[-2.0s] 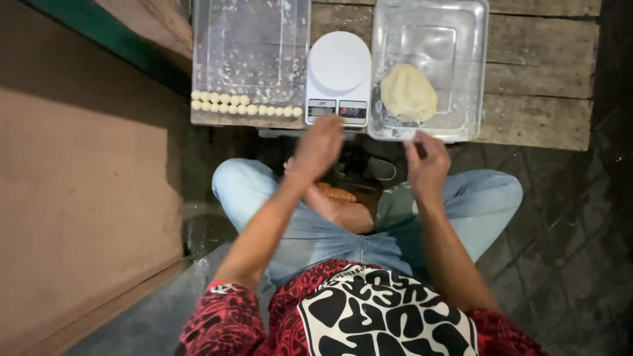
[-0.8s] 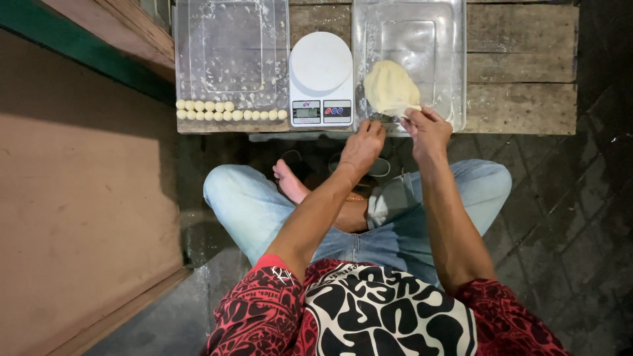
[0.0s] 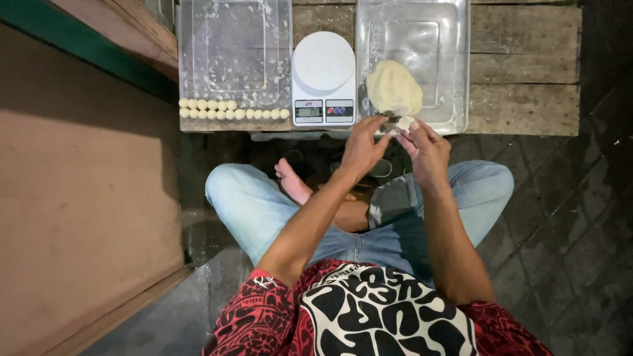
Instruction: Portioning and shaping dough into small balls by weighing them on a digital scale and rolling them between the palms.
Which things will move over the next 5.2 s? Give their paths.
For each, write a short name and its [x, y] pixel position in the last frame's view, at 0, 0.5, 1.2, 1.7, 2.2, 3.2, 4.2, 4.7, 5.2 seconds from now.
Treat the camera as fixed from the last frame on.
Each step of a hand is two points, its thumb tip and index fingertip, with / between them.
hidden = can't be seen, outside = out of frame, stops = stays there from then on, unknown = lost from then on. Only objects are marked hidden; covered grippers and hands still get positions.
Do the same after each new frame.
small dough piece: [405, 124] [383, 125] [328, 65] [325, 72] [325, 72] [325, 72] [321, 71] [342, 128] [359, 175]
tiny dough scrap: hidden hidden hidden hidden [408, 112] [395, 150] hidden hidden hidden
left hand: [389, 134]/[386, 117] [384, 132]/[382, 121] [324, 70]/[325, 68] [380, 139]/[382, 132] [385, 142]/[386, 139] [389, 150]/[389, 133] [321, 77]/[319, 63] [334, 90]/[334, 94] [355, 172]/[354, 167]
right hand: [412, 122]/[413, 120] [415, 126]/[397, 125] [395, 151]/[391, 147] [397, 122]/[409, 107] [403, 119]/[408, 111] [407, 149]/[407, 145] [402, 155]/[396, 147] [385, 158]/[386, 148] [362, 174]/[364, 167]

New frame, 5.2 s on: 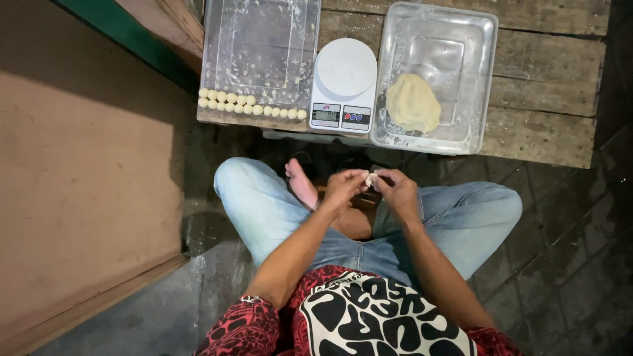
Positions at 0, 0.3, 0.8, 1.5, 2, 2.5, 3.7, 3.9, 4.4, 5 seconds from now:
small dough piece: [371, 180] [365, 178] [360, 184] hidden hidden hidden [342, 161] [299, 137] [253, 86] [257, 82]
left hand: [367, 176]/[366, 172] [365, 178]/[361, 170] [362, 170]/[369, 160] [361, 185]/[363, 164] [374, 177]/[392, 190] [367, 167]/[383, 170] [348, 161]/[347, 151] [312, 138]/[307, 129] [257, 94]/[254, 81] [261, 88]/[258, 77]
right hand: [375, 179]/[378, 172] [364, 184]/[368, 173] [359, 186]/[364, 176] [346, 193]/[347, 151] [360, 181]/[362, 132] [347, 190]/[345, 145] [380, 161]/[392, 135] [382, 177]/[389, 157] [381, 169]/[385, 158] [381, 170]/[385, 159]

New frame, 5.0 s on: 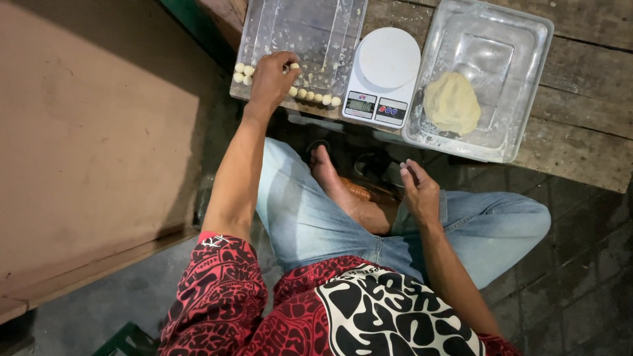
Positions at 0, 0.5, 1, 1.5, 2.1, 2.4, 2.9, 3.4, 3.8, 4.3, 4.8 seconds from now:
small dough piece: [294, 66] [297, 78] [299, 82] [297, 82] [299, 82] [299, 84] stops
small dough piece: hidden hidden hidden hidden hidden hidden hidden hidden [462, 139] [461, 150] [454, 156]
left hand: [297, 72]/[296, 62] [296, 82]/[300, 76] [297, 84]/[300, 76] [296, 86]/[300, 73] [298, 85]/[301, 78] [301, 88]/[306, 80] [413, 169]/[423, 151] [431, 157]/[434, 150] [433, 152]/[433, 149] [433, 151]/[431, 153] [444, 170]/[446, 148]
right hand: [404, 173]/[409, 163] [403, 174]/[407, 165] [404, 174]/[407, 165] [404, 173]/[406, 165] [404, 174]/[406, 166] [405, 175]/[407, 167] [454, 142]/[472, 134] [457, 137]/[469, 129] [459, 138]/[469, 136] [469, 146]/[475, 145] [457, 157]/[464, 152]

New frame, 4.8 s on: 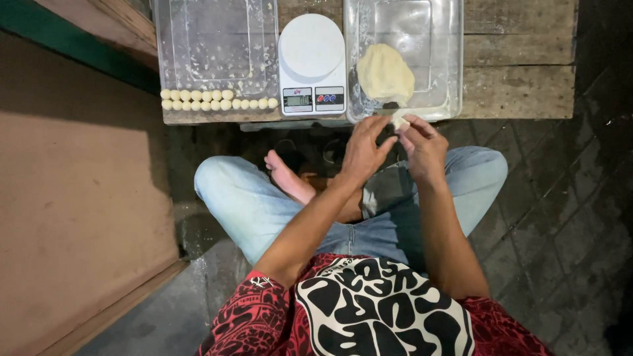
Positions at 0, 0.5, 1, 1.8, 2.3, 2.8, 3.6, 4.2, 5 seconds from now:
small dough piece: [401, 122] [374, 119] [319, 52] stops
tiny dough scrap: hidden hidden hidden hidden [406, 106] [402, 121] [377, 142] [377, 150] [380, 146]
left hand: [394, 138]/[390, 116] [368, 124]/[367, 118] [316, 54]/[315, 53] [379, 131]/[384, 122] [379, 127]/[381, 125] [382, 124]/[382, 126] [381, 147]/[379, 137] [375, 152]/[376, 144] [320, 62]/[317, 56]
right hand: [402, 123]/[409, 115] [405, 136]/[406, 121] [401, 143]/[400, 133] [393, 105]/[409, 87] [400, 106]/[408, 99] [402, 123]/[411, 116] [405, 142]/[398, 131] [378, 152]/[383, 144] [382, 148]/[383, 142]

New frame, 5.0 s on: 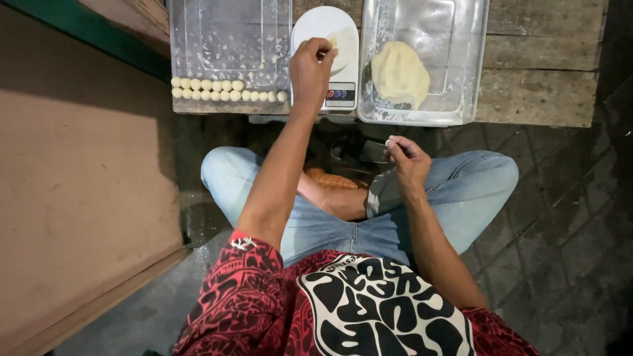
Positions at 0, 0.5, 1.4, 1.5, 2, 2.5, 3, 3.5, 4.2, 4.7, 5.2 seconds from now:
small dough piece: [333, 43] [333, 43] [333, 43] [333, 43] [333, 43] [333, 43] [334, 43] [347, 62] [351, 140] [348, 143] [341, 154]
tiny dough scrap: [389, 143] [385, 144] [364, 155] [367, 154] [425, 86] hidden hidden hidden hidden hidden hidden
left hand: [333, 55]/[331, 50] [331, 62]/[328, 40] [365, 154]/[364, 150] [364, 154]/[365, 151] [359, 163]/[361, 156] [363, 159]/[363, 153] [361, 158]/[364, 151] [349, 150]/[352, 142] [346, 141]/[346, 135] [348, 147]/[351, 144] [338, 138]/[350, 125]
right hand: [391, 146]/[392, 139] [388, 147]/[390, 142] [366, 162]/[367, 153] [367, 160]/[368, 152] [409, 83]/[413, 77] [401, 85]/[402, 76] [335, 54]/[342, 41] [352, 68]/[353, 64] [357, 144]/[358, 135] [353, 147]/[357, 135] [340, 157]/[340, 148]

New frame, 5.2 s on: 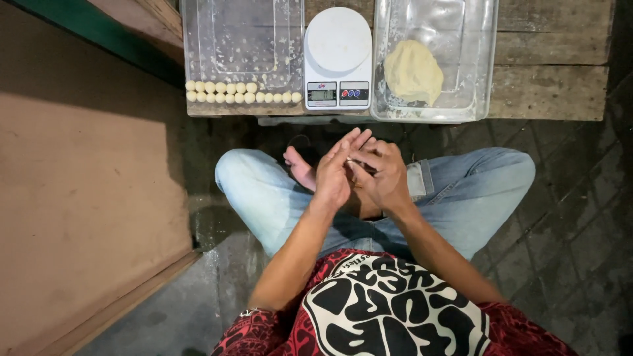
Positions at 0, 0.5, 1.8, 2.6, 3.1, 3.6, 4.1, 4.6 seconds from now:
small dough piece: [351, 158] hidden hidden hidden hidden [292, 124] [257, 77] [261, 81]
left hand: [346, 142]/[358, 128] [370, 157]/[385, 152] [367, 175]/[379, 162] [362, 141]/[373, 146] [365, 143]/[372, 135] [304, 122]/[302, 116] [257, 80]/[260, 67] [256, 82]/[260, 74]
right hand: [349, 161]/[349, 152] [352, 170]/[346, 125] [346, 177]/[338, 131] [354, 161]/[359, 118] [350, 153]/[352, 109] [371, 153]/[380, 127] [375, 152]/[378, 138] [376, 153]/[377, 139]

